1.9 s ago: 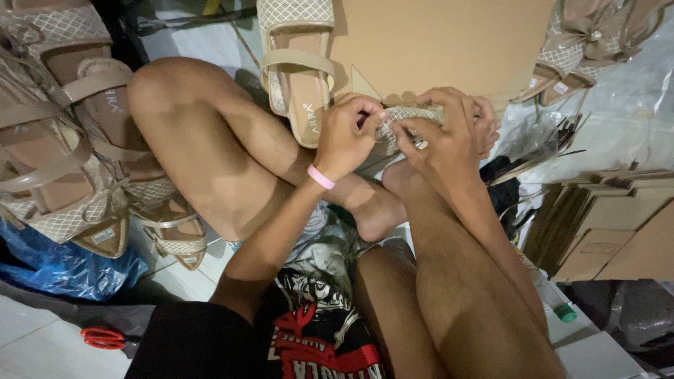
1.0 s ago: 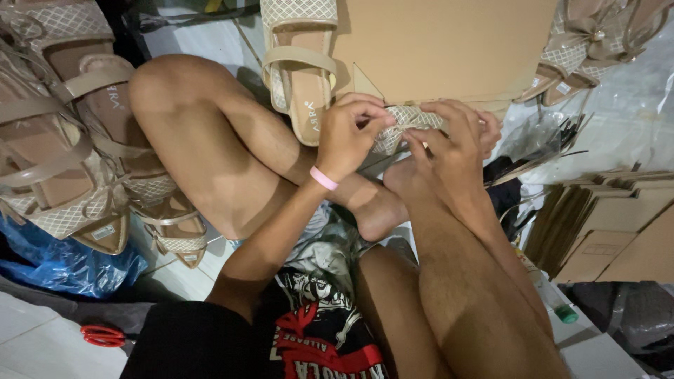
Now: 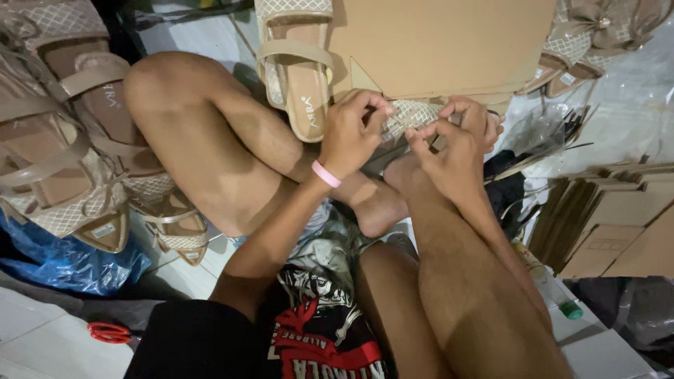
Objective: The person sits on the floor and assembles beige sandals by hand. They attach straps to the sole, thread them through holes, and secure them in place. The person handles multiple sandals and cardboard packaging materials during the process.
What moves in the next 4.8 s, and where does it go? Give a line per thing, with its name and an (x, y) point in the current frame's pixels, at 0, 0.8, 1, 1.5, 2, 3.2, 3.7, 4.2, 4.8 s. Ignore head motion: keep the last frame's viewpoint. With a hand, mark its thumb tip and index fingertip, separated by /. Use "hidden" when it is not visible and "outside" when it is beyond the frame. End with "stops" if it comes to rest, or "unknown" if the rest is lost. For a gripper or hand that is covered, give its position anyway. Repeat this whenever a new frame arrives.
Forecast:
left hand: (384, 110)/(384, 108) (385, 102)/(382, 102) (382, 120)/(376, 96) (376, 131)/(375, 119) (397, 141)/(383, 107) (404, 127)/(398, 118) (380, 131)/(370, 114) (379, 130)/(376, 123) (377, 130)/(377, 120)
right hand: (408, 139)/(423, 140) (403, 129)/(407, 117) (442, 113)/(443, 97) (434, 140)/(437, 107) (432, 116)/(432, 103) (421, 110)/(424, 109) (444, 105)/(435, 96) (431, 116)/(432, 99) (398, 126)/(401, 119)

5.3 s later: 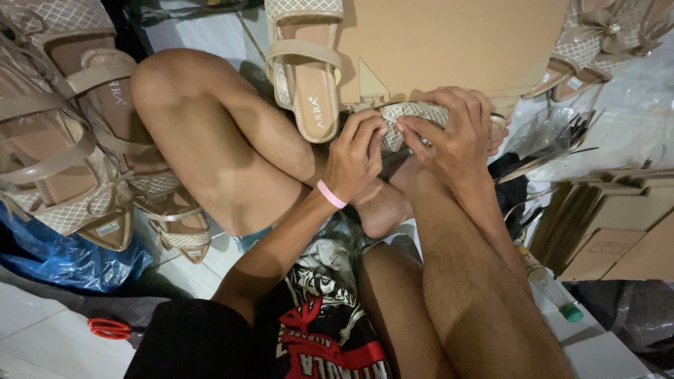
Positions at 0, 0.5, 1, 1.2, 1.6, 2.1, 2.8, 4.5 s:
beige sandal with woven band and bow: (419, 116) (419, 115) (419, 120) (420, 120) (425, 119) (422, 114) (416, 114) (461, 290)
left hand: (380, 131)/(380, 122) (384, 134)/(379, 121) (383, 135)/(375, 108) (378, 129)/(374, 107) (375, 124)/(374, 106) (385, 136)/(383, 127) (377, 138)/(382, 123) (375, 137)/(371, 75)
right hand: (400, 125)/(409, 121) (406, 134)/(410, 115) (439, 125)/(438, 117) (439, 121)/(441, 113) (467, 115)/(460, 101) (404, 135)/(404, 124) (403, 130)/(409, 126) outside

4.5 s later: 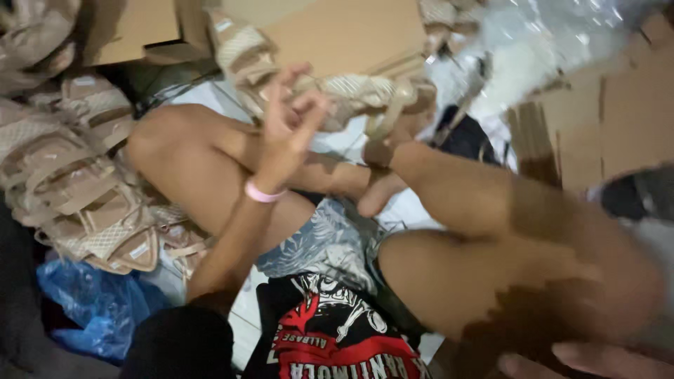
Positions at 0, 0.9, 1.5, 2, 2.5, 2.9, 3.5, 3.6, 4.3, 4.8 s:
beige sandal with woven band and bow: (369, 93) (426, 46) (362, 17) (365, 29) stops
beige sandal with woven band: (247, 63) (247, 63) (249, 73) (307, 93) (323, 85) (325, 76) stops
thin beige strap: hidden hidden hidden hidden hidden hidden (483, 67) (484, 67) (481, 132) (484, 122)
left hand: (323, 108)/(304, 71) (361, 0)/outside (263, 87)/(223, 59) (283, 119)/(278, 100) (328, 111)/(304, 96) (366, 26)/(370, 1) outside (375, 3)/outside (368, 120)/(372, 114) (352, 121)/(355, 112)
right hand: (479, 273)/(507, 253) (513, 178)/(517, 99) (375, 70)/(368, 76) (430, 90)/(430, 89) (442, 122)/(454, 134) (412, 90)/(418, 84) (459, 85)/(466, 78) (477, 79)/(490, 70) (482, 121)/(490, 119) (471, 140)/(466, 127)

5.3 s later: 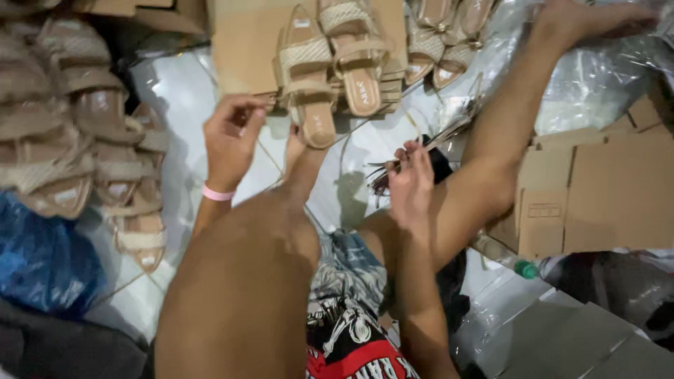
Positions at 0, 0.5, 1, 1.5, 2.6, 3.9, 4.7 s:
beige sandal with woven band: (306, 74) (306, 74) (307, 87) (310, 84) (313, 110) (317, 122) (356, 144)
thin beige strap: (464, 157) (467, 147) (472, 136) (438, 166) hidden hidden hidden
left hand: (262, 113)/(260, 105) outside (291, 80)/(313, 85) (309, 75)/(317, 74) (338, 125)/(338, 120) (344, 132)/(344, 133) (363, 146)/(370, 144)
right hand: (420, 151)/(415, 141) (489, 118)/(481, 105) (474, 158)/(474, 148) (430, 174)/(427, 175) (354, 128)/(365, 115) (478, 223)/(467, 207) (610, 188)/(614, 166)

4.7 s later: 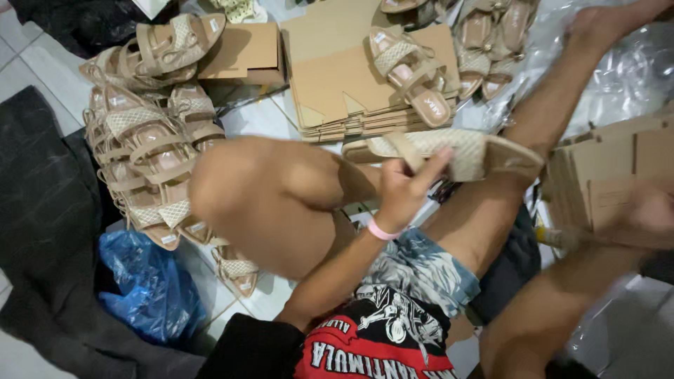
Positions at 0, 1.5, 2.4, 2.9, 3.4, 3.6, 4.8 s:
beige sandal with woven band: (442, 154) (420, 142) (426, 149) (420, 163) stops
thin beige strap: hidden (512, 156) (511, 172) (510, 166) (510, 158) stops
left hand: (442, 155)/(446, 154) (442, 146)/(436, 154) (448, 156)/(447, 151) (440, 167)/(438, 165) (440, 169)/(438, 169) (440, 169)/(437, 169) (442, 174)/(433, 178)
right hand: outside (461, 145)/(463, 140) (466, 151)/(473, 146) (456, 153)/(461, 147) (451, 161)/(454, 159) (450, 165)/(453, 162) (447, 173)/(449, 163)

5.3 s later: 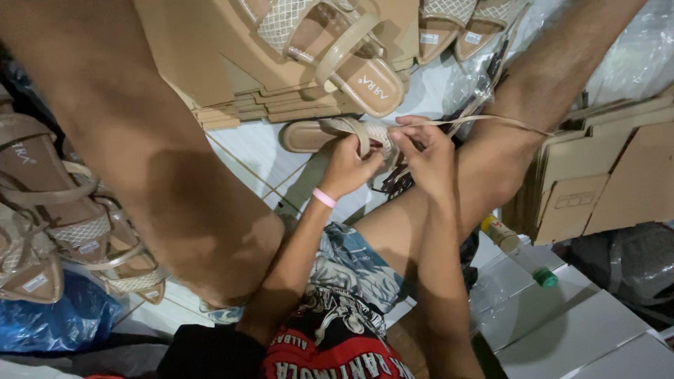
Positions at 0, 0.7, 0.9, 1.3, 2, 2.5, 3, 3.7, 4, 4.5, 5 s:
beige sandal with woven band: (360, 136) (355, 145) (357, 146) (356, 149) (361, 157) (361, 148) (371, 140) (362, 145) stops
thin beige strap: (474, 118) (471, 120) (471, 117) (471, 116) (473, 113) (478, 109) (485, 115) (481, 108) (479, 107) (479, 117) (480, 97)
left hand: (385, 148)/(383, 144) (384, 149)/(383, 144) (386, 151)/(382, 148) (385, 152)/(381, 149) (387, 158)/(385, 156) (391, 154)/(388, 152) (400, 157)/(399, 143) stops
right hand: (395, 135)/(400, 121) (392, 141)/(398, 126) (392, 142)/(395, 128) (393, 143)/(397, 126) (395, 144)/(400, 130) (401, 140)/(408, 127) (412, 141)/(422, 131) (404, 139)/(411, 131) (405, 139)/(411, 129) (402, 138)/(408, 124) (407, 144)/(409, 129)

